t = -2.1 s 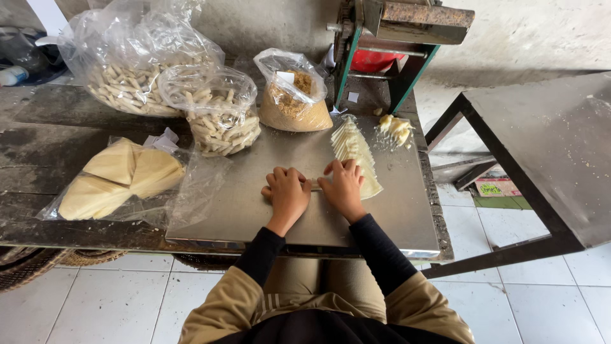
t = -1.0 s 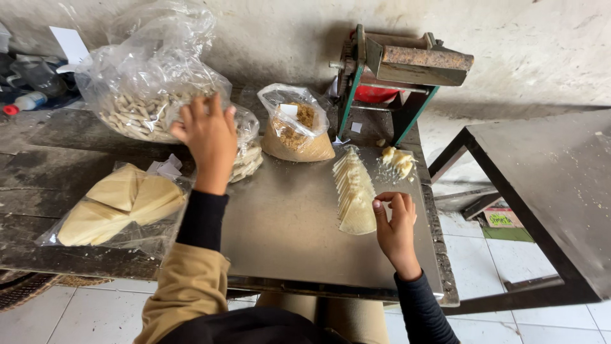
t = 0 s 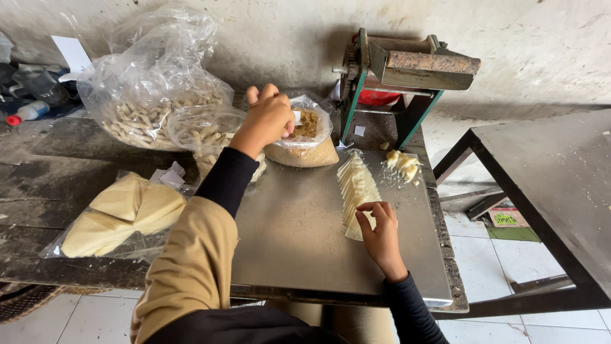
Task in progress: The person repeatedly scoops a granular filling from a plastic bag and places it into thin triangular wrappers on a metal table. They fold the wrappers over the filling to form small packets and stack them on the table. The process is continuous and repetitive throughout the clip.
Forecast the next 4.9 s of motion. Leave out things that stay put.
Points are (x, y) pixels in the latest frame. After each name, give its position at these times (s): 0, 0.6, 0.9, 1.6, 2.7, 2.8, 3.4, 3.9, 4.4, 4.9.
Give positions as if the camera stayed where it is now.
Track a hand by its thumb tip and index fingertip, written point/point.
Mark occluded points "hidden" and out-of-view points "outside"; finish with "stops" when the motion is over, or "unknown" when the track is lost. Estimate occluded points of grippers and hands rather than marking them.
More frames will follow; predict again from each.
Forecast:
thin triangular wrapper: (358, 226) (358, 226) (358, 226) (358, 226) (358, 226) (359, 226) (379, 206) (316, 235) stops
left hand: (288, 133)/(288, 132) (295, 117)/(294, 115) (290, 128)/(291, 127) (291, 102)/(294, 105) (342, 219)/(346, 217) (339, 229)/(347, 223) (347, 223)/(352, 221) (305, 216)/(304, 220) (294, 232)/(290, 218) (293, 233)/(290, 220)
right hand: (358, 213)/(360, 208) (355, 216)/(357, 212) (354, 218)/(357, 212) (355, 219)/(357, 214) (353, 226)/(358, 221) (350, 234)/(357, 224) (397, 191)/(395, 189) (317, 172)/(317, 171) (294, 116)/(292, 108) (296, 106)/(296, 101)

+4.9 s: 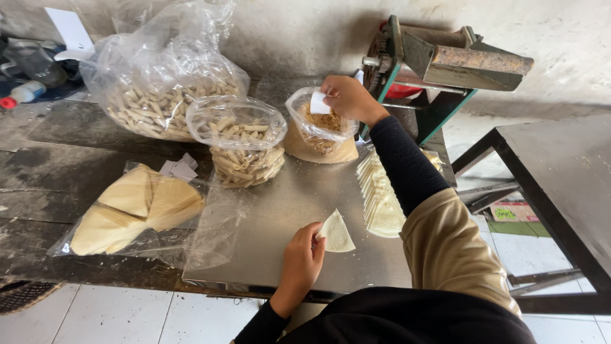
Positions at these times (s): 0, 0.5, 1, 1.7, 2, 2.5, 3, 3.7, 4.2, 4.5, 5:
small white paper scoop: (320, 103) (323, 124) (339, 110) (339, 231) (338, 234) (332, 176) (327, 116) stops
left hand: (324, 238)/(320, 225) (325, 239)/(320, 226) (326, 240)/(318, 224) (321, 240)/(317, 224) (322, 240)/(318, 225) (328, 242)/(325, 229) (334, 249)/(334, 231) (340, 250)/(339, 239) (331, 256)/(335, 245) (333, 247)/(334, 246) (335, 239)/(329, 233)
right hand: (325, 101)/(325, 95) (323, 125)/(325, 122) (337, 107)/(339, 103) (338, 224)/(338, 220) (341, 228)/(338, 223) (368, 203)/(365, 203) (370, 172)/(363, 169) (349, 248)/(352, 243) (345, 253)/(343, 243) (343, 260)/(342, 244) (343, 236)/(347, 233)

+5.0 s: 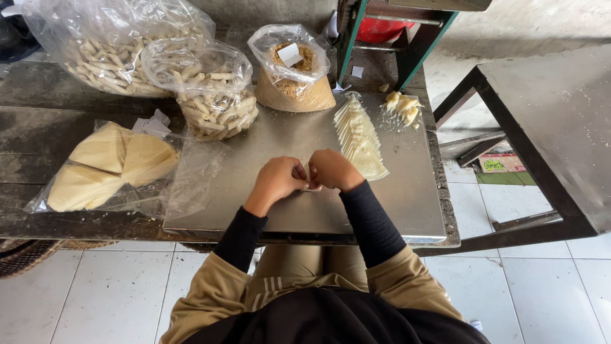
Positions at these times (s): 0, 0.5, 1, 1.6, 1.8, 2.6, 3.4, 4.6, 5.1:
thin triangular wrapper: (310, 183) (310, 181) (309, 178) (308, 178) (309, 178) (303, 164) hidden hidden hidden
thin triangular wrapper: (369, 166) (369, 166) (369, 166) (369, 166) (369, 166) (369, 166) (369, 166) (326, 169) (321, 177)
left hand: (306, 186)/(300, 181) (310, 192)/(305, 190) (306, 184)/(304, 183) (305, 178)/(302, 179) (306, 186)/(303, 184) (290, 141)/(288, 137) (271, 92)/(276, 93) (313, 161)/(309, 163) (309, 167)/(303, 160)
right hand: (315, 185)/(319, 181) (315, 190)/(319, 189) (315, 189)/(318, 180) (312, 181)/(316, 176) (317, 186)/(317, 181) (305, 137)/(316, 133) (365, 185)/(369, 174) (324, 111)/(325, 110) (291, 67)/(280, 51)

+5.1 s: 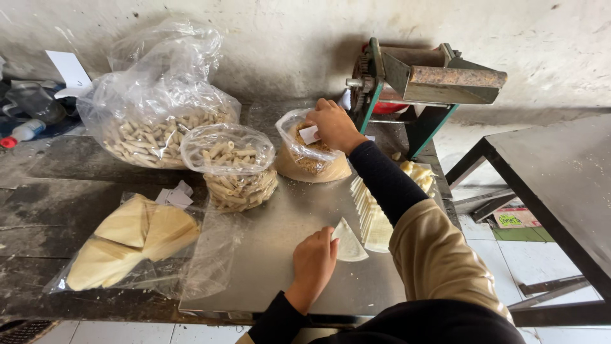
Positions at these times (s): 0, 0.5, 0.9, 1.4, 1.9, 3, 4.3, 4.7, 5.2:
small white paper scoop: (309, 135) (316, 136) (309, 140) (332, 127) (343, 237) (328, 138) stops
left hand: (337, 238)/(330, 232) (335, 239)/(328, 232) (337, 239)/(331, 232) (337, 254)/(332, 247) (333, 259)/(327, 248) (338, 263)/(337, 255) (342, 262)/(338, 263) (341, 257)/(336, 253) (339, 258)/(331, 255)
right hand: (316, 139)/(305, 125) (314, 132)/(309, 129) (310, 142)/(313, 137) (332, 125)/(332, 122) (346, 230)/(346, 226) (331, 137)/(335, 128) (350, 272)/(347, 261) (346, 255)/(349, 250) (344, 254)/(350, 246)

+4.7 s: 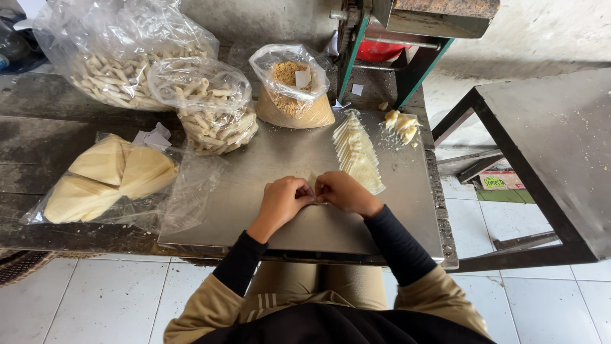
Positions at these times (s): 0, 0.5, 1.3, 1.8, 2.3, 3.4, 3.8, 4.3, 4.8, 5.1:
small white paper scoop: (303, 78) (303, 78) (303, 78) (303, 78) (303, 78) (303, 78) (303, 78) (303, 78) (295, 75) (290, 58)
thin triangular wrapper: (313, 190) (313, 191) (312, 189) (313, 182) (314, 168) hidden hidden hidden hidden hidden
thin triangular wrapper: (366, 180) (366, 180) (366, 180) (366, 180) (366, 180) (366, 180) (385, 149) (314, 185) (312, 191) (312, 191)
left hand: (313, 199)/(309, 195) (312, 200)/(305, 198) (308, 194)/(308, 193) (307, 177)/(300, 164) (311, 169)/(304, 164) (341, 178)/(344, 173) (338, 183)/(347, 178) (305, 173)/(303, 172) (304, 191)/(301, 180) (303, 192)/(299, 180)
right hand: (319, 198)/(322, 193) (317, 196)/(323, 190) (320, 195)/(322, 190) (316, 175)/(324, 168) (346, 158)/(350, 155) (351, 188)/(354, 183) (397, 137)/(395, 133) (310, 176)/(311, 171) (305, 77)/(308, 73) (299, 51)/(292, 48)

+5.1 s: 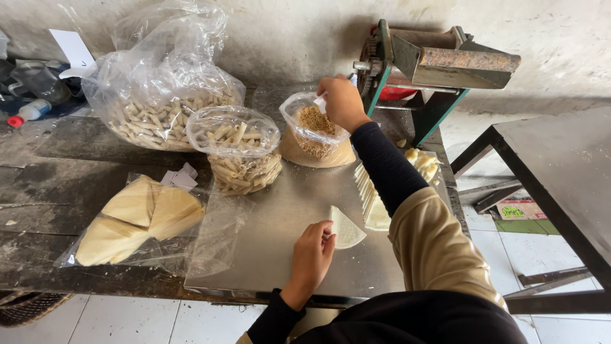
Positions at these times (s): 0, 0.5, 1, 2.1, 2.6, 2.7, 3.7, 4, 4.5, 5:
small white paper scoop: (321, 103) (319, 112) (322, 122) (350, 208) (340, 230) (340, 232) (334, 235) (358, 152) (331, 131) (331, 131)
left hand: (336, 236)/(331, 224) (336, 237)/(329, 222) (333, 242)/(324, 222) (327, 240)/(322, 225) (329, 241)/(324, 227) (329, 241)/(324, 227) (324, 241)/(324, 229) (326, 244)/(324, 229) (332, 240)/(326, 231) (338, 239)/(337, 237)
right hand: (329, 96)/(323, 94) (323, 108)/(323, 102) (325, 117)/(323, 112) (353, 199)/(348, 195) (343, 225)/(337, 220) (346, 226)/(335, 220) (341, 234)/(330, 229) (374, 149)/(371, 147) (352, 207)/(353, 193) (363, 243)/(369, 241)

